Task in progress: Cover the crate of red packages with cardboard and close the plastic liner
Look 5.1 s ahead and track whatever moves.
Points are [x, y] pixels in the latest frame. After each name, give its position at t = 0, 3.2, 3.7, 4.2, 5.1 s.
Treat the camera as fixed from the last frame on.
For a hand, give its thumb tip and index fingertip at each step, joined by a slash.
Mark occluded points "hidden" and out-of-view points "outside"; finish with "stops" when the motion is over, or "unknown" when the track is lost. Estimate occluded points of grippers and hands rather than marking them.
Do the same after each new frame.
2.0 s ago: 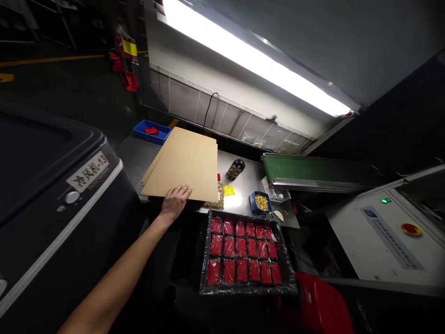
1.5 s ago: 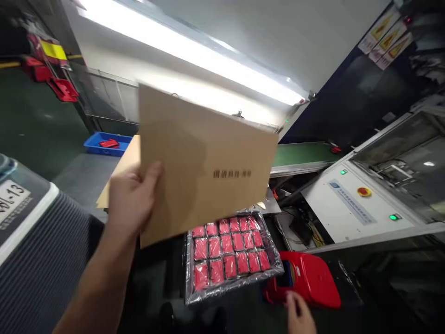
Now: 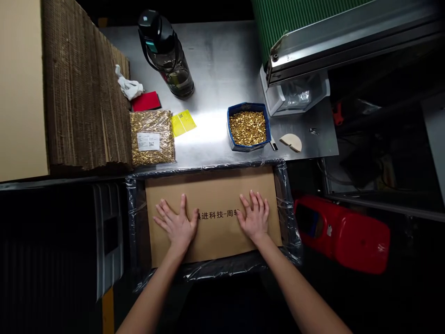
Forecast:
left hand: [195, 209]/[182, 196] [99, 212]/[79, 194] unknown
right hand: [239, 211]/[241, 196] [305, 199]/[304, 190] unknown

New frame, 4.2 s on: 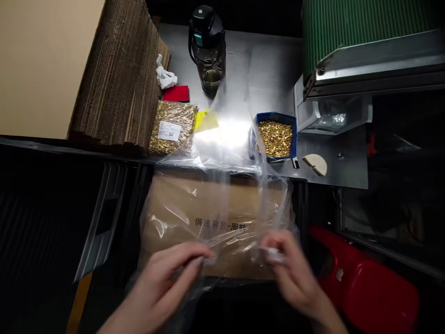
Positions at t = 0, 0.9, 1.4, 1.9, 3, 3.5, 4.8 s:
clear plastic liner: [219, 223] [216, 230] [215, 227] [214, 221] [205, 223] [205, 224] [211, 220]
right hand: [275, 271]/[265, 250] [223, 241]/[216, 240] [230, 223]/[231, 230] [245, 238]/[237, 223] [242, 252]/[230, 236] [222, 227]/[218, 231] [249, 211]/[243, 217]

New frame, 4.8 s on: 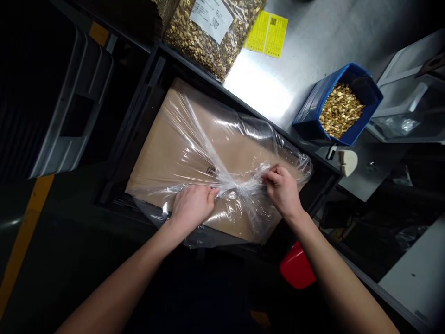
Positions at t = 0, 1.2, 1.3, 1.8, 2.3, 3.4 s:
left hand: [220, 191]/[210, 207] [246, 182]/[248, 188] [244, 180]/[247, 186] [242, 190]/[244, 192] [238, 187]/[243, 186] [235, 192]/[235, 196]
right hand: [269, 179]/[259, 183] [258, 194]/[253, 188] [259, 199]/[252, 194] [249, 182]/[249, 180] [243, 185]/[239, 183] [257, 183]/[252, 181]

